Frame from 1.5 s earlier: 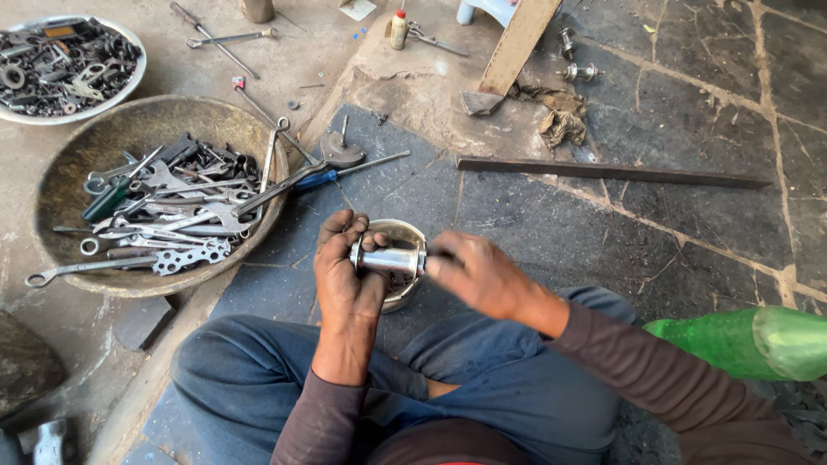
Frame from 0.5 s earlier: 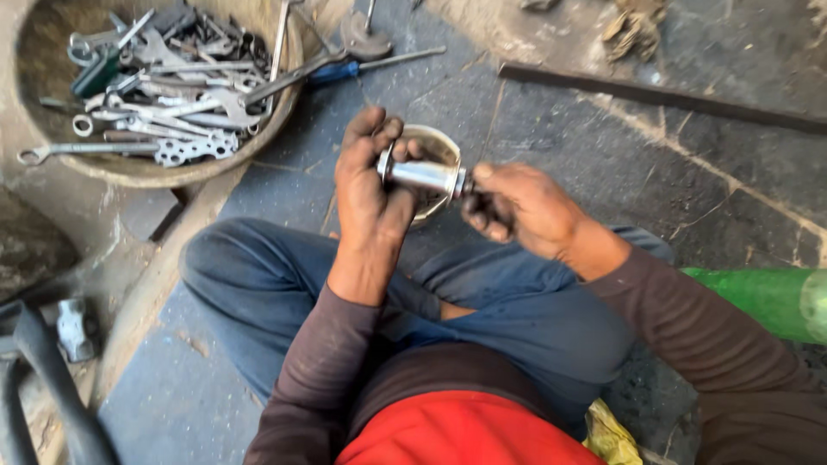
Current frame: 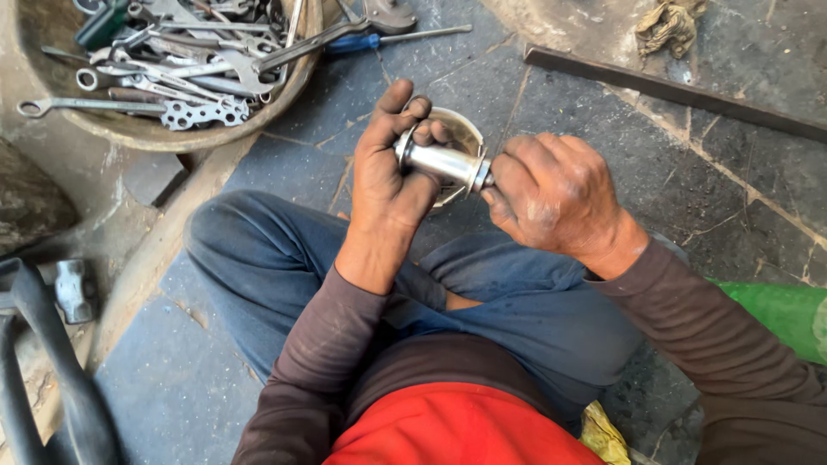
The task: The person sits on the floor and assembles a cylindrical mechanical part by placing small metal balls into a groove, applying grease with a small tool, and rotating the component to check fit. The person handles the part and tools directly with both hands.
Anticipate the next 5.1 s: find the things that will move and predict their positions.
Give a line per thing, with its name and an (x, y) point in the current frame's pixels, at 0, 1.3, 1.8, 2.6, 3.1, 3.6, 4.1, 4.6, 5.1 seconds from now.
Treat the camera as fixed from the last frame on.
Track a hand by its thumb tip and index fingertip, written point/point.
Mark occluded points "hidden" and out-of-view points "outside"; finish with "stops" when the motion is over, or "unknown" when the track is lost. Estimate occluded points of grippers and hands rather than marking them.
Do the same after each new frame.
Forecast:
silver bicycle wheel hub with axle: (442, 161) (489, 101) (498, 100) (513, 99) (503, 120) (490, 144) (474, 153) (465, 154) (464, 152)
right hand: (489, 195)/(501, 169) (432, 114)/(426, 110) (418, 112)/(415, 112) (515, 92)/(515, 92) (515, 131)/(524, 120) (521, 162)/(522, 163) (513, 178)/(528, 154) (511, 181)/(525, 159) (511, 189)/(523, 155)

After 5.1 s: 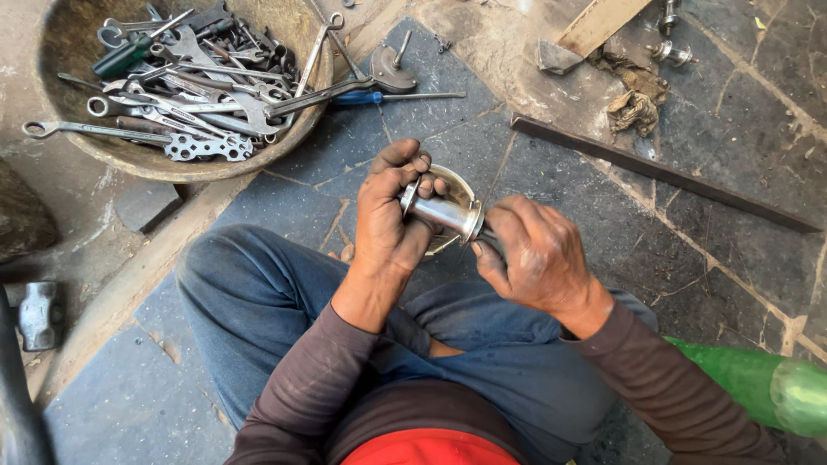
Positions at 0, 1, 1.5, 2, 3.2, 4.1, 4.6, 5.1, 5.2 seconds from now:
silver bicycle wheel hub with axle: (442, 213) (452, 217) (446, 219) (456, 218) (465, 199) (465, 202) (440, 214) (444, 216) (447, 219)
left hand: (413, 170)/(410, 145) (425, 175)/(423, 150) (422, 173)/(416, 150) (431, 174)/(429, 150) (435, 161)/(438, 138) (435, 159)/(441, 140) (413, 168)/(409, 147) (416, 171)/(415, 150) (416, 173)/(417, 153)
right hand: (482, 249)/(494, 220) (488, 248)/(497, 232) (489, 256)/(497, 224) (486, 248)/(485, 247) (501, 225)/(508, 203) (498, 218)/(490, 230) (479, 244)/(500, 217) (488, 230)/(495, 228) (493, 229)/(476, 235)

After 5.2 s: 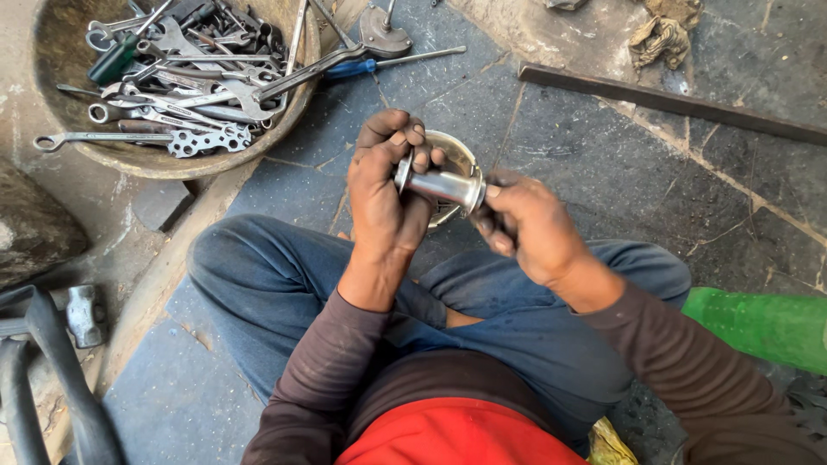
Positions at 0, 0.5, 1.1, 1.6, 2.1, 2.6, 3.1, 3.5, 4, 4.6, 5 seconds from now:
silver bicycle wheel hub with axle: (441, 186) (431, 183) (453, 183) (460, 199) (527, 131) (704, 98) (712, 116) (688, 131) (658, 123) (649, 141) (687, 158)
left hand: (401, 139)/(400, 118) (398, 139)/(389, 116) (421, 141)/(423, 117) (430, 146)/(440, 122) (433, 122)/(455, 73) (710, 214)/(688, 92) (667, 125)/(665, 76) (671, 117)/(664, 85) (662, 95)/(647, 77) (661, 104)/(658, 82) (746, 88)/(703, 107)
right hand: (493, 191)/(476, 199) (478, 212)/(494, 185) (502, 191)/(490, 200) (509, 207)/(487, 225) (568, 173)/(544, 170) (702, 141)/(659, 139) (745, 152)/(694, 139) (728, 144)/(688, 173) (687, 142)/(643, 152) (679, 145)/(594, 148) (704, 160)/(629, 171)

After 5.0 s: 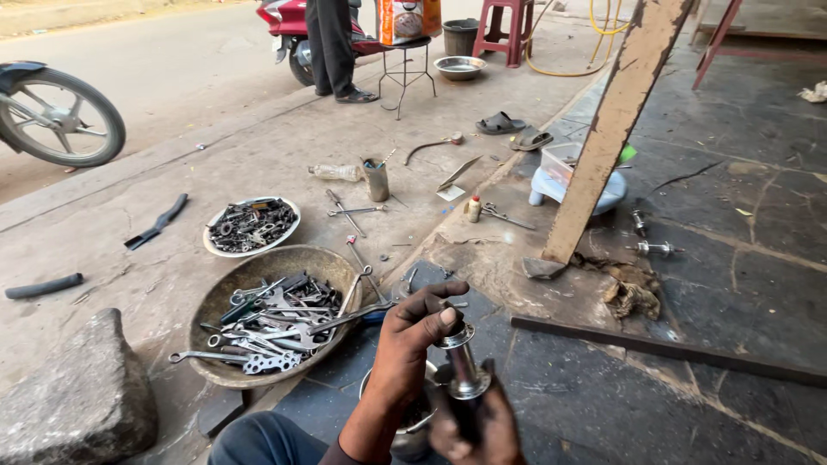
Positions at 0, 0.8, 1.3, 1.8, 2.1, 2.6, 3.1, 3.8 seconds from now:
silver bicycle wheel hub with axle: (461, 360) (488, 361) (514, 363) (518, 365) (520, 375) (518, 380) (508, 364) (518, 374)
left hand: (451, 314)/(448, 326) (483, 316)/(473, 331) (489, 321)/(492, 320) (486, 325)/(486, 316) (507, 330)/(498, 326) (530, 333)/(511, 333) (512, 315)/(501, 319) (543, 339)/(532, 331)
right hand: (498, 367)/(439, 371) (530, 364)/(468, 371) (545, 387)/(515, 355) (517, 395)/(522, 357) (565, 365)/(499, 393) (565, 386)/(525, 347) (541, 394)/(496, 351) (567, 393)/(510, 364)

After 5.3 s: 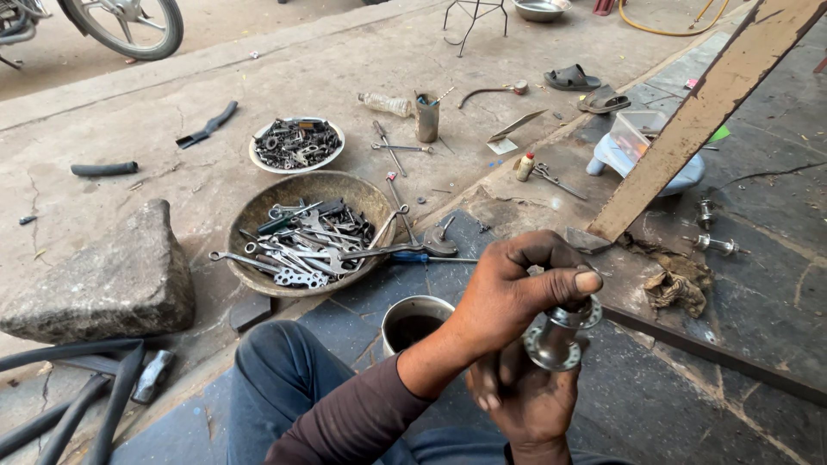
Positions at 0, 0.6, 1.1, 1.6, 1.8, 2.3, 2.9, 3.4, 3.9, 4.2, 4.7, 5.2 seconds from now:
silver bicycle wheel hub with axle: (560, 331) (544, 315) (542, 311) (556, 317) (561, 326) (559, 314) (558, 308) (558, 309) (554, 338) (590, 363) (587, 351) (583, 366)
left hand: (589, 286)/(577, 285) (543, 255)/(546, 261) (538, 264)/(559, 261) (549, 286)/(581, 268) (559, 300)/(591, 276) (540, 282)/(555, 264) (528, 279)/(537, 268) (529, 281)/(534, 268) (593, 311)/(580, 287) (605, 337)/(591, 310) (600, 304)/(576, 293) (587, 324)/(562, 308)
right hand: (588, 342)/(511, 379) (557, 355)/(537, 330) (561, 342)/(521, 321) (575, 341)/(536, 320) (583, 349)/(538, 333) (593, 344)/(553, 318) (599, 337)/(562, 317) (600, 339)/(570, 321) (591, 348)/(554, 312) (570, 370)/(600, 342) (573, 365)/(569, 335) (606, 373)/(582, 343)

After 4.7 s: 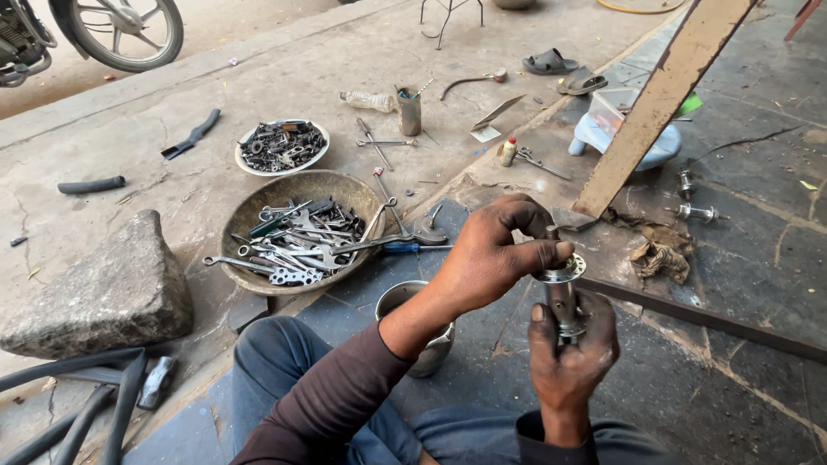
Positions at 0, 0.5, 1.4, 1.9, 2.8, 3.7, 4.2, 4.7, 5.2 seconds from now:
silver bicycle wheel hub with axle: (562, 298) (559, 312) (465, 303) (464, 285) (460, 297) (467, 296) (466, 290) (470, 286) (469, 294)
left hand: (568, 252)/(547, 246) (557, 271)/(536, 261) (437, 257)/(432, 277) (426, 246)/(423, 262) (431, 254)/(426, 274) (436, 253)/(434, 274) (437, 248)/(432, 269) (440, 242)/(434, 267) (440, 250)/(434, 274)
right hand: (551, 313)/(548, 290) (581, 318)/(559, 296) (530, 303)/(461, 308) (497, 312)/(472, 301) (519, 298)/(462, 315) (526, 289)/(473, 304) (503, 321)/(488, 293) (520, 297)/(493, 294) (525, 285)/(465, 299)

